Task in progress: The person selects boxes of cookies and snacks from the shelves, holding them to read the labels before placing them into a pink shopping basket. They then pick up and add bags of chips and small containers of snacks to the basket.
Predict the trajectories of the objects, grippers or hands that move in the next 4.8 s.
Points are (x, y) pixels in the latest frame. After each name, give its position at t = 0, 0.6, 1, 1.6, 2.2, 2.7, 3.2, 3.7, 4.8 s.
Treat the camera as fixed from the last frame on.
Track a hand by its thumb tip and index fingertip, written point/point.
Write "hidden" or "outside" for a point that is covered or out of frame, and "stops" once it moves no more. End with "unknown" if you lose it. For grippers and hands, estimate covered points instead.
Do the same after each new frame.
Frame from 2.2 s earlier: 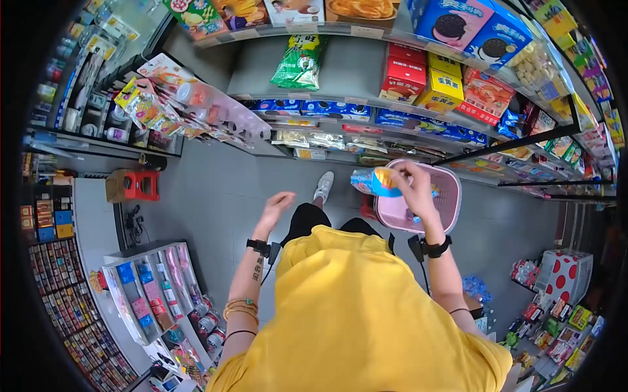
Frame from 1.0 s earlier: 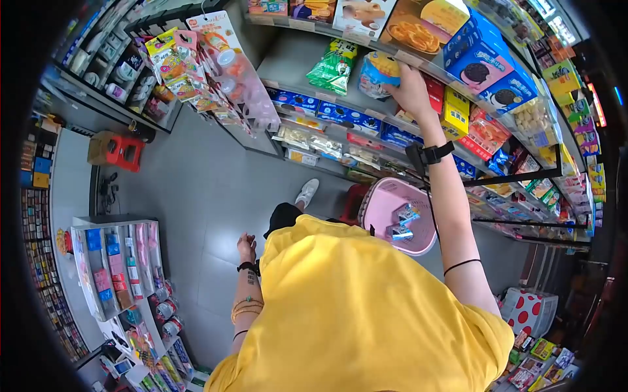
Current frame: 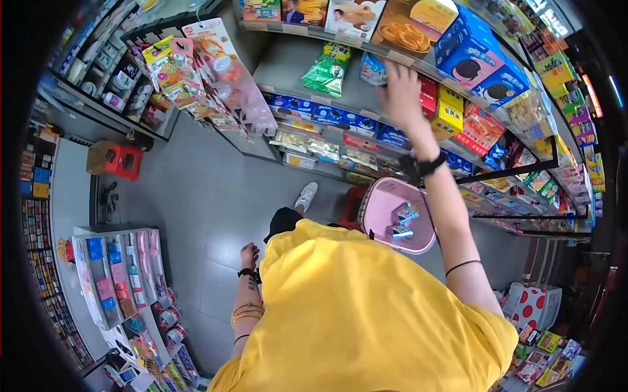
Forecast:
blue snack cup pack: (399, 232) (399, 232) (399, 232) (398, 231) (405, 231) (409, 228) (383, 233) (369, 251) (327, 217)
left hand: (252, 243)/(254, 243) (256, 229)/(257, 230) (262, 226)/(258, 233) (251, 256)/(248, 262) (247, 259)/(244, 264) (263, 244)/(258, 247) (297, 230)/(292, 228) (357, 237)/(355, 229) (319, 207)/(326, 196)
right hand: (381, 90)/(387, 68) (386, 250)/(387, 246) (406, 243)/(410, 236) (391, 238)/(396, 224) (396, 228)/(400, 222) (401, 233)/(416, 225) (391, 253)/(393, 226) (383, 280)/(383, 249) (337, 245)/(342, 225)

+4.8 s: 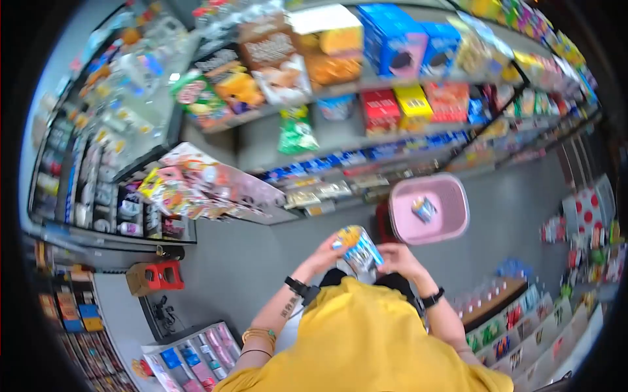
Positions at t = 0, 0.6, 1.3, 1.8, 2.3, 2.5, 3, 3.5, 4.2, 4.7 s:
blue snack cup pack: (359, 250) (357, 254) (373, 264) (377, 254) (358, 258) (353, 262) (340, 266) (301, 249) (301, 267) (301, 276)
blue snack cup pack: (424, 210) (424, 210) (420, 212) (426, 212) (383, 223) (360, 223) (350, 236) (351, 304) (317, 329) (356, 244)
left hand: (348, 246)/(350, 233) (347, 243)/(347, 240) (363, 256)/(361, 257) (370, 244)/(366, 241) (354, 242)/(360, 235) (344, 245)/(351, 238) (330, 251)/(338, 241) (302, 253)/(307, 246) (291, 275)/(295, 272) (291, 274)/(292, 272)
right hand: (378, 269)/(374, 250) (426, 220)/(425, 214) (421, 221)/(423, 204) (424, 223)/(428, 203) (383, 248)/(391, 201) (362, 248)/(370, 199) (351, 247)/(353, 210) (369, 333)/(360, 306) (339, 364)/(312, 350) (364, 260)/(345, 222)

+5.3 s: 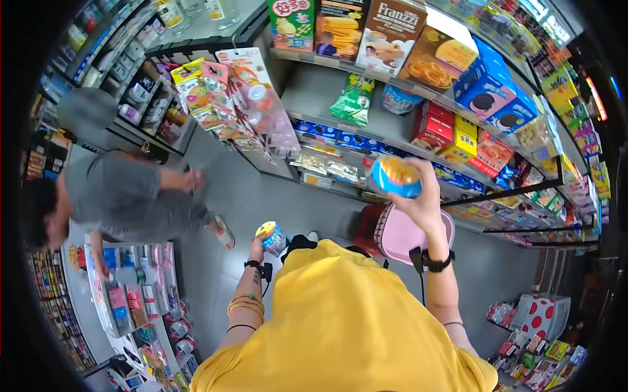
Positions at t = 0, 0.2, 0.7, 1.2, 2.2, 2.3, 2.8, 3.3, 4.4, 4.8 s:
blue snack cup pack: (272, 238) (272, 243) (272, 250) (272, 243) (276, 243) (283, 235) (339, 225) (372, 234) (397, 259) (400, 257)
blue snack cup pack: (395, 177) (399, 141) (394, 117) (395, 111) stops
left hand: (264, 232)/(265, 231) (264, 238)/(263, 237) (262, 246)/(262, 246) (263, 239)/(266, 238) (264, 238)/(263, 231) (272, 230)/(270, 222) (338, 213)/(336, 209) (308, 208)/(307, 210) (275, 228)/(275, 229) (262, 252)/(262, 254)
right hand: (395, 193)/(409, 162) (400, 156)/(413, 127) (398, 134)/(408, 101) (403, 125)/(413, 96) (406, 120)/(415, 93) (404, 122)/(414, 95) (344, 244)/(349, 206) (371, 244)/(383, 224) (389, 265)/(412, 254) (393, 262)/(416, 251)

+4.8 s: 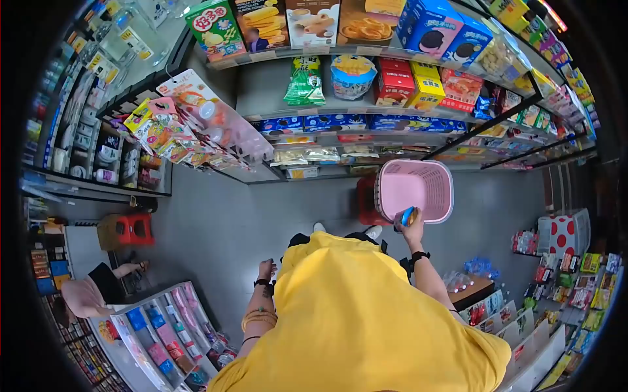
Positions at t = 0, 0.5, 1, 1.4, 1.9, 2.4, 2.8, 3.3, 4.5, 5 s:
left hand: (272, 259)/(273, 261) (281, 249)/(280, 249) (292, 253)/(293, 255) (296, 237)/(295, 238) (294, 233)/(293, 235) (278, 247)/(280, 249) (274, 243)/(275, 244) (280, 244)/(282, 247) (280, 250)/(279, 251) (287, 254)/(287, 254)

